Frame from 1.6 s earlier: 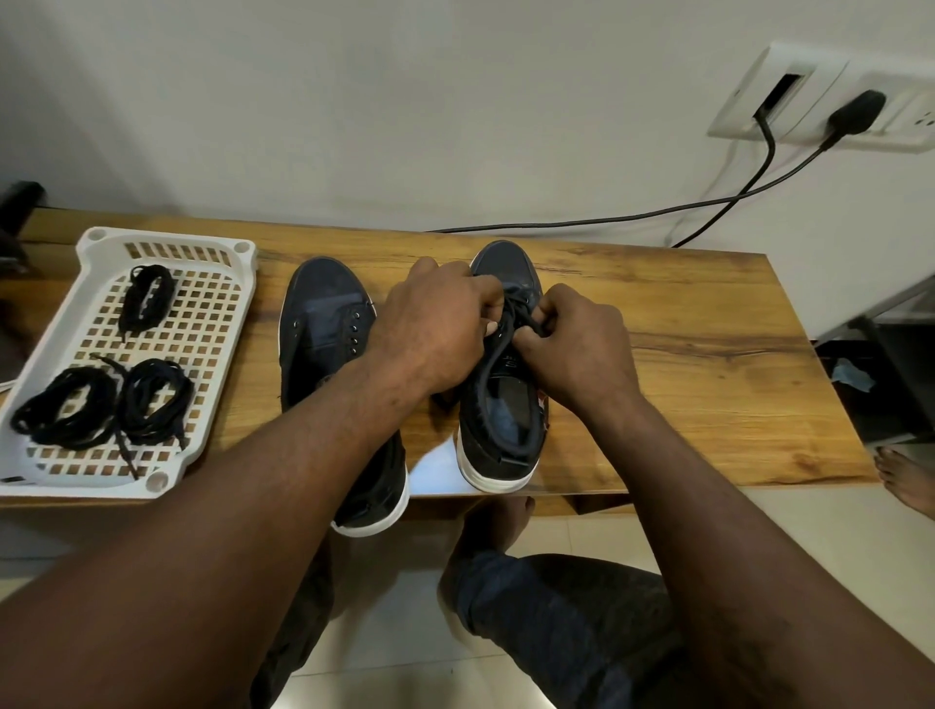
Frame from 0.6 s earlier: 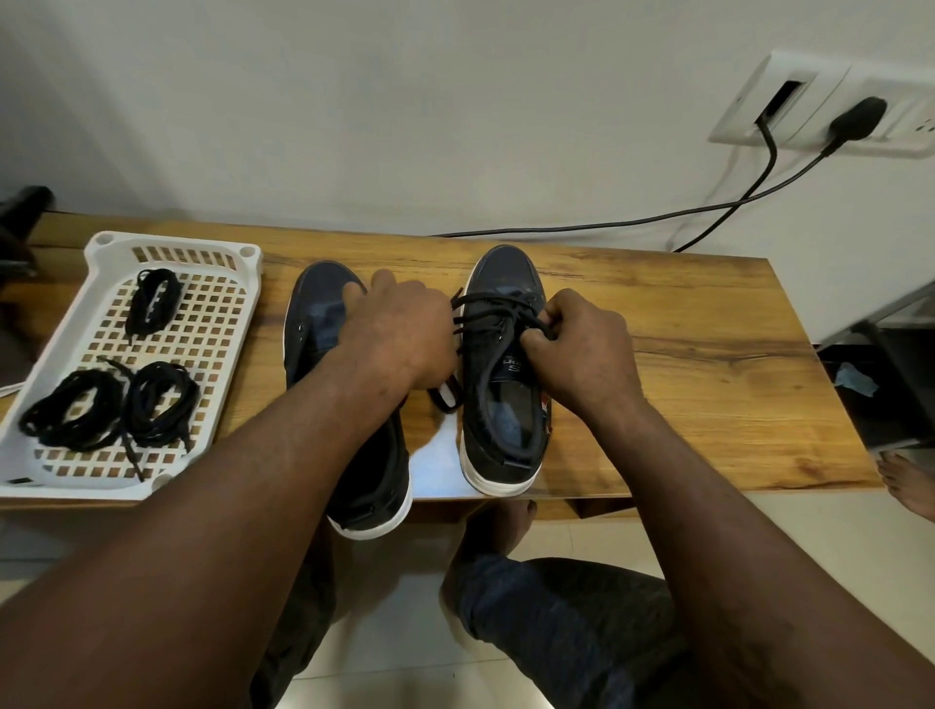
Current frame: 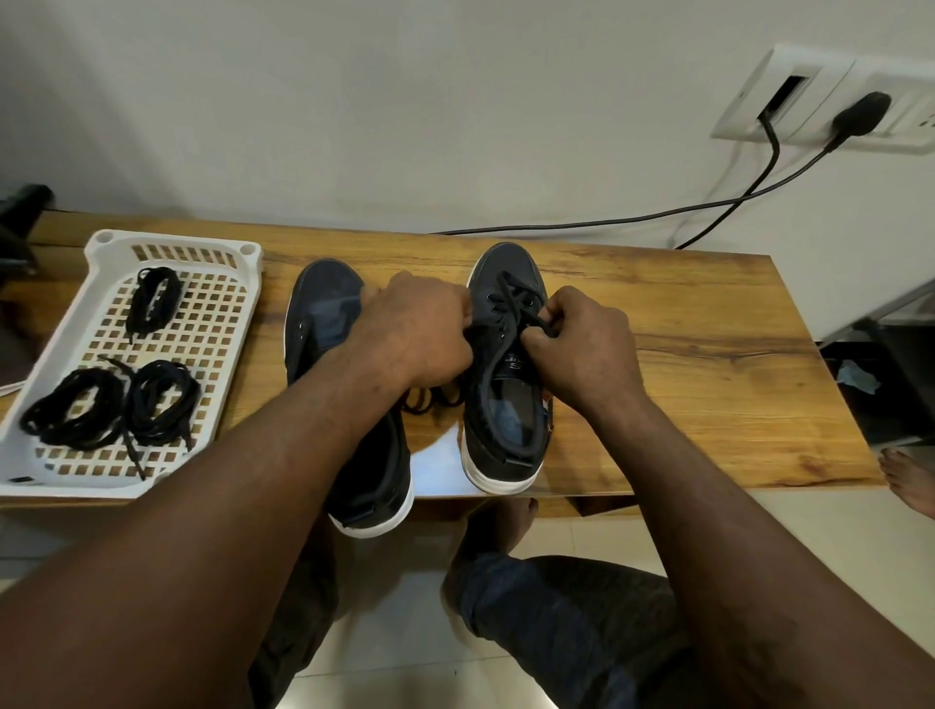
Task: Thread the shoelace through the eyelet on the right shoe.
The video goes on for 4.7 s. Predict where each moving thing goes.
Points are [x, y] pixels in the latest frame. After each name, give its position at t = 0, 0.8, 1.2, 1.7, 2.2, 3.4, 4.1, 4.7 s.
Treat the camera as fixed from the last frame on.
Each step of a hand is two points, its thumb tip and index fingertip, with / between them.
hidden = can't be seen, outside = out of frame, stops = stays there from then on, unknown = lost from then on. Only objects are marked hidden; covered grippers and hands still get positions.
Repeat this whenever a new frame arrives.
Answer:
black shoelace: [482, 325] [495, 313] [474, 326] [499, 313] [503, 310] [470, 330] [456, 339] [459, 312]
left hand: [466, 336]/[464, 331] [491, 314]/[488, 305] [443, 338]/[431, 327] [476, 326]/[474, 333] [492, 321]/[493, 322] [461, 333]/[464, 328] [478, 316]/[446, 338] [465, 275]/[460, 283]
right hand: [534, 326]/[540, 326] [532, 327]/[542, 329] [532, 328]/[543, 332] [542, 322]/[533, 314] [533, 308]/[528, 311] [511, 336]/[507, 310] [522, 330]/[514, 307] [514, 325]/[512, 311]

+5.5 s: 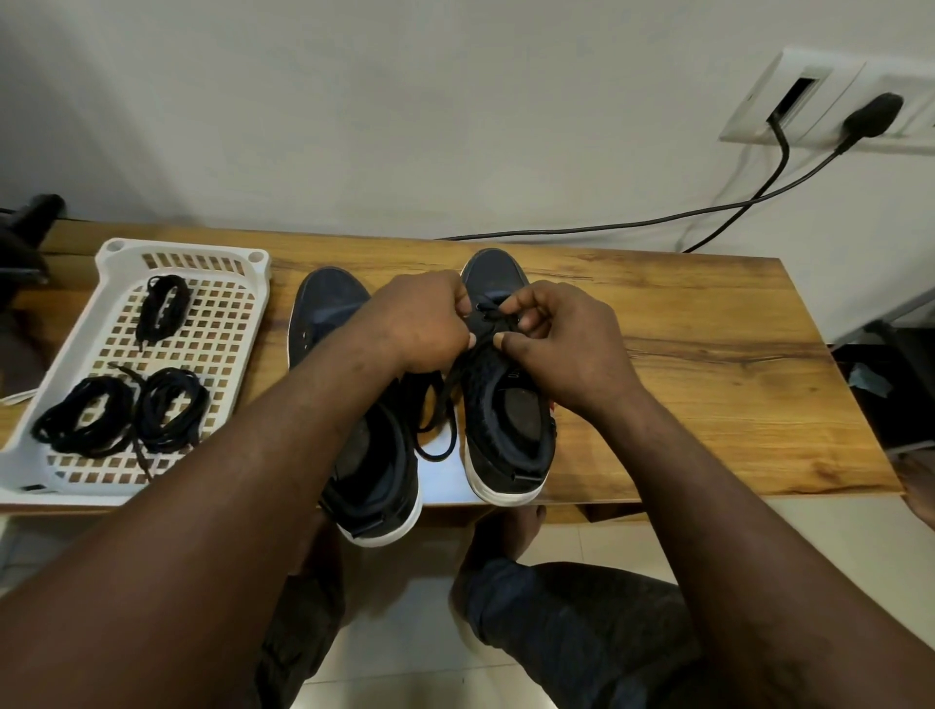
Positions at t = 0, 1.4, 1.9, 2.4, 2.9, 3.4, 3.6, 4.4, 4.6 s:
black shoelace: [486, 323] [551, 281] [571, 273] [545, 311] [537, 302] [517, 304] [539, 319] [480, 300] [516, 299]
left hand: [472, 336]/[468, 314] [524, 259]/[520, 286] [542, 247]/[555, 280] [559, 253]/[556, 288] [511, 279]/[520, 287] [497, 273]/[512, 244] [542, 266]/[568, 248] [443, 258]/[440, 259] [514, 292]/[540, 253]
right hand: [501, 334]/[505, 309] [649, 208]/[664, 235] [688, 210]/[689, 220] [611, 270]/[606, 279] [572, 252]/[565, 290] [583, 258]/[563, 273] [563, 269]/[549, 293] [559, 279]/[540, 296] [545, 291]/[536, 302]

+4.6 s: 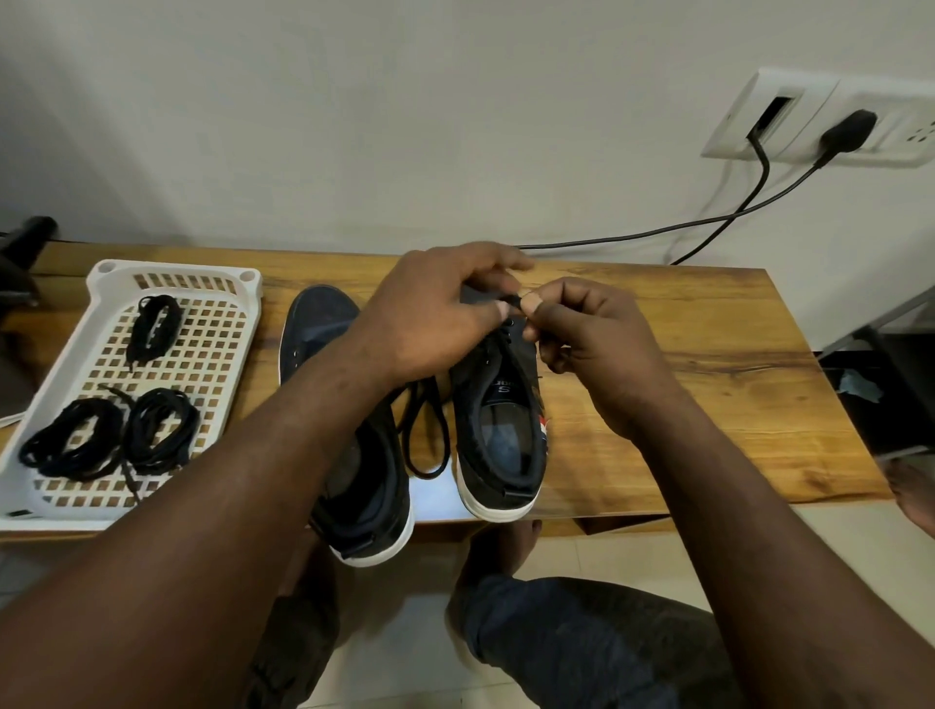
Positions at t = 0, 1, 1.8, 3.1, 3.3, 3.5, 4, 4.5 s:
black shoelace: [505, 316] [499, 328] [510, 340] [509, 335] [520, 347] [516, 341] [518, 348] [508, 339]
left hand: [503, 308]/[528, 270] [498, 311]/[501, 317] [490, 331]/[495, 342] [500, 340]/[503, 355] [497, 340]/[498, 354] [496, 335]/[485, 350] [497, 331]/[485, 346] [498, 316]/[499, 321]
right hand: [533, 307]/[525, 318] [533, 298]/[536, 299] [546, 368]/[532, 361] [528, 348]/[519, 357] [566, 358]/[566, 365] [543, 345]/[541, 343] [567, 376]/[571, 366] [545, 354]/[543, 350]

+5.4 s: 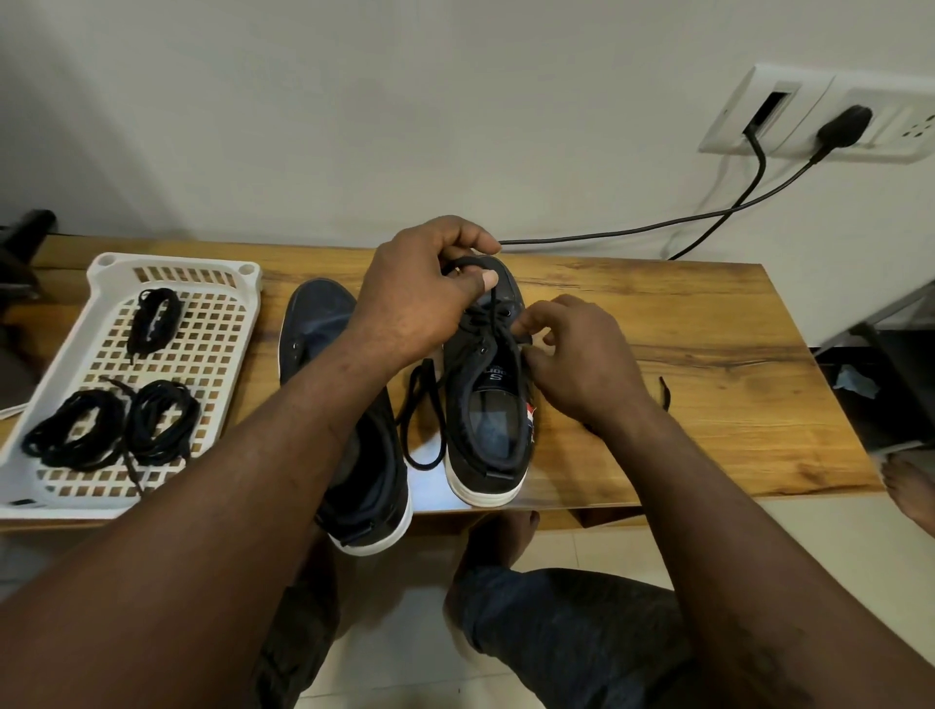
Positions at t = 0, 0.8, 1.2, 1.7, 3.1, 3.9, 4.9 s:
black shoelace: [494, 319] [513, 333] [509, 333] [511, 333] [503, 329] [526, 282] [515, 278]
left hand: [486, 273]/[491, 247] [485, 327]/[496, 293] [481, 334]/[481, 316] [477, 337]/[460, 352] [472, 314]/[471, 315] [528, 243]/[543, 275] [517, 243]/[535, 264]
right hand: [517, 344]/[514, 329] [571, 384]/[571, 376] [560, 368]/[555, 364] [525, 328]/[530, 353] [537, 317]/[537, 316] [573, 242]/[563, 227] [562, 255]/[553, 247]

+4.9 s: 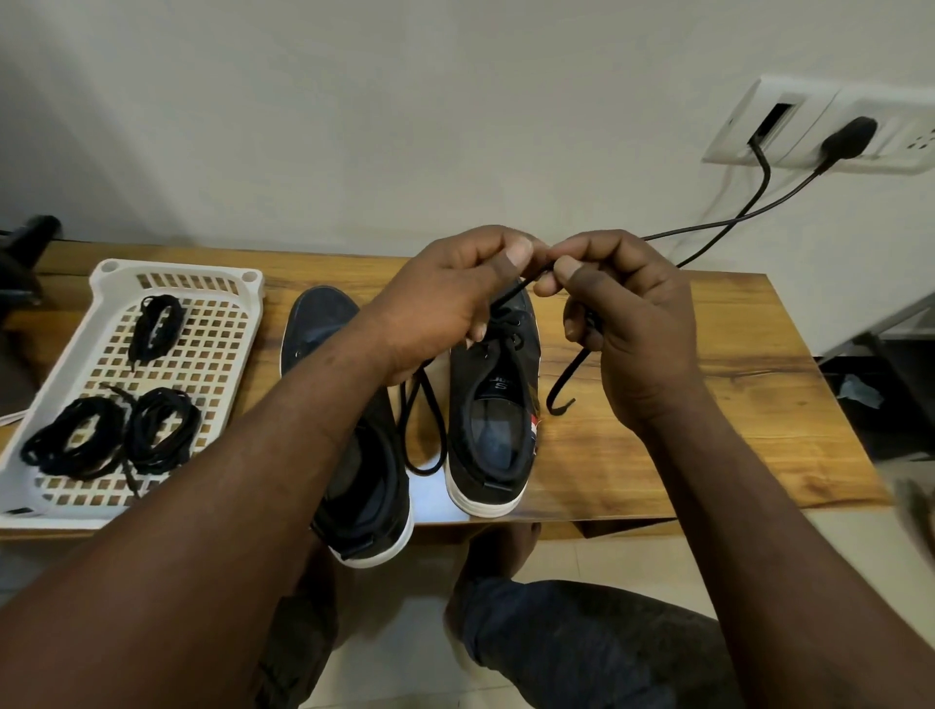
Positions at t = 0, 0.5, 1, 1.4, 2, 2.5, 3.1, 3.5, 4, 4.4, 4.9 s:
black sneaker with lace: [492, 393] [492, 393] [492, 393] [492, 393] [490, 395] [487, 394] [503, 390] [505, 389] [513, 385] stops
black shoelace: [520, 289] [529, 286] [535, 280] [514, 285] [484, 333] [479, 333] [496, 330] [488, 326] [511, 327] [488, 329] [487, 332]
left hand: [522, 254]/[540, 275] [537, 282]/[554, 263] [508, 291]/[512, 264] [520, 346]/[489, 337] [461, 352]/[468, 355] [462, 350]/[469, 353] [477, 342]/[487, 346] [456, 345]/[459, 356] [498, 346]/[500, 348] [459, 357]/[458, 353] [438, 366]/[427, 370]
right hand: [568, 266]/[558, 259] [567, 271]/[555, 263] [616, 243]/[601, 228] [575, 283]/[570, 238] [502, 340]/[501, 332] [500, 347]/[495, 327] [513, 345]/[516, 331] [510, 365]/[504, 331] [535, 350]/[542, 313] [538, 342]/[542, 314] [542, 343]/[544, 318]

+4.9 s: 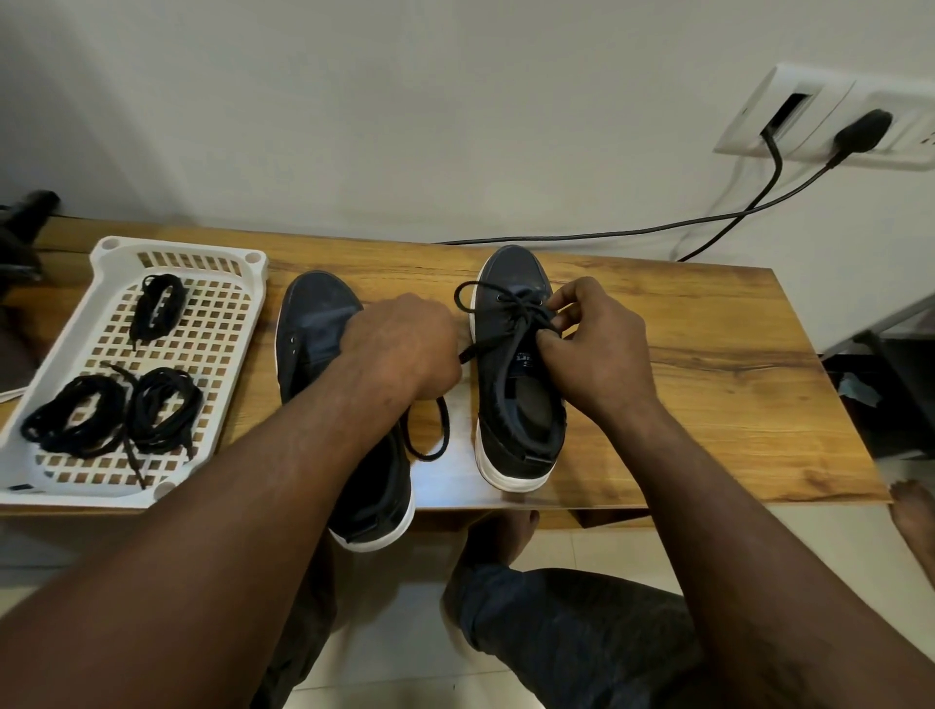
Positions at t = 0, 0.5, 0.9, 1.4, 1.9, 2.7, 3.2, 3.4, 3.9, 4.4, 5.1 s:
black shoelace: [492, 319] [520, 315] [499, 325] [494, 335] [505, 322] [520, 312] [472, 357] [473, 357] [508, 321] [477, 350] [502, 322]
left hand: [443, 351]/[432, 355] [513, 327]/[511, 325] [457, 349]/[459, 347] [445, 359]/[436, 357] [473, 342]/[472, 347] [501, 331]/[511, 333] [467, 329]/[473, 341] [471, 332]/[488, 326] [500, 331]/[508, 330] [488, 331]/[497, 342] [506, 327]/[497, 330]
right hand: [547, 330]/[551, 305] [543, 330]/[549, 303] [549, 329]/[547, 306] [554, 329]/[550, 307] [550, 331]/[543, 316] [542, 326]/[543, 309] [540, 322]/[542, 307] [534, 328]/[533, 308] stops

